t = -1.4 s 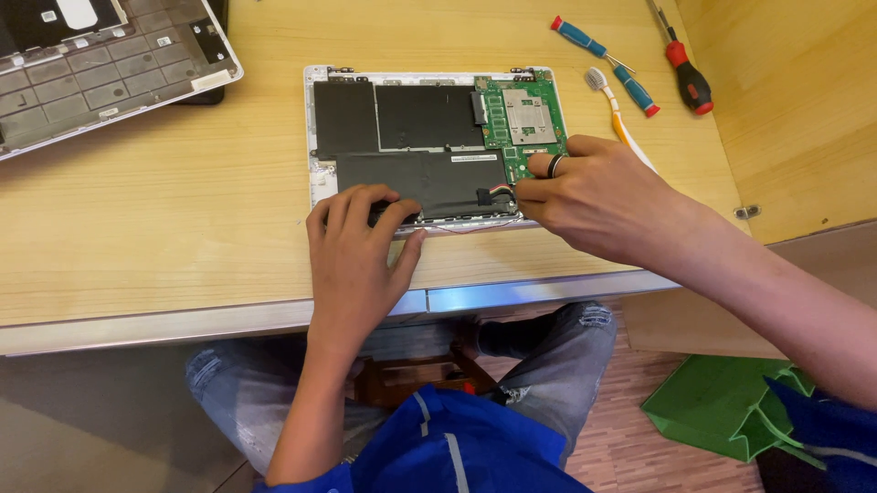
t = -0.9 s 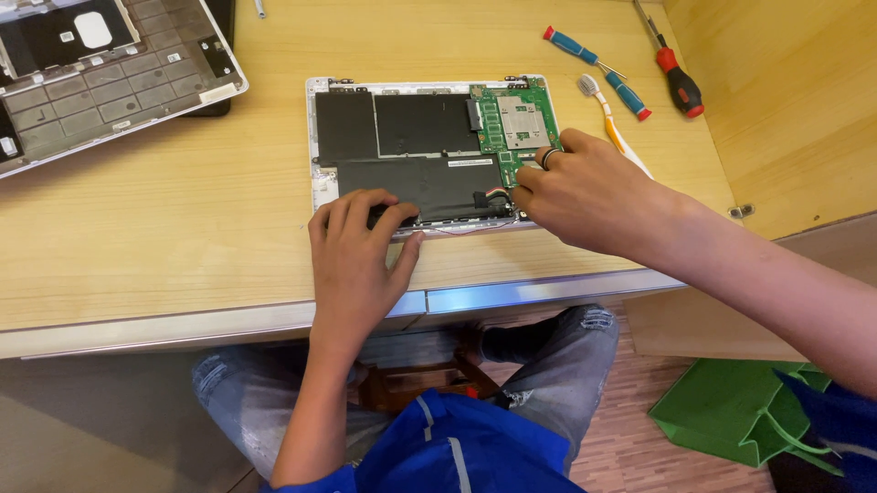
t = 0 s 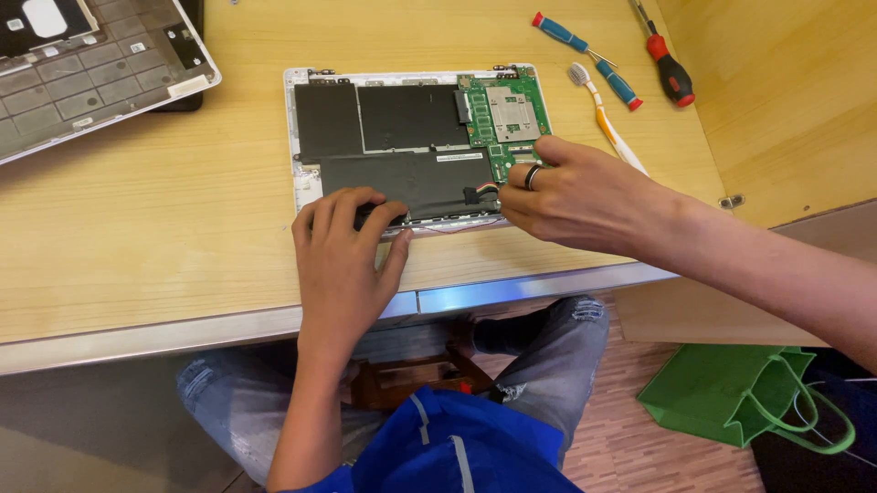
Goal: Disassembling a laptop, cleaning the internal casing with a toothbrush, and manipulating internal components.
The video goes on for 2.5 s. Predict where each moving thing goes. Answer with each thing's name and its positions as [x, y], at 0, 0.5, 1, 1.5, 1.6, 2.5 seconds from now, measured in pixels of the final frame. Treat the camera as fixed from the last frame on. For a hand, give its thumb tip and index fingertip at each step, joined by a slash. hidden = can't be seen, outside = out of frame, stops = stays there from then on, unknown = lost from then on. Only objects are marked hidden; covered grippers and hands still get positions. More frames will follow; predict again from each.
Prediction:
right hand: [533, 195]/[535, 203] [535, 192]/[530, 201] [542, 186]/[534, 196] [542, 185]/[535, 195] [543, 186]/[535, 195] [441, 195]/[441, 183]

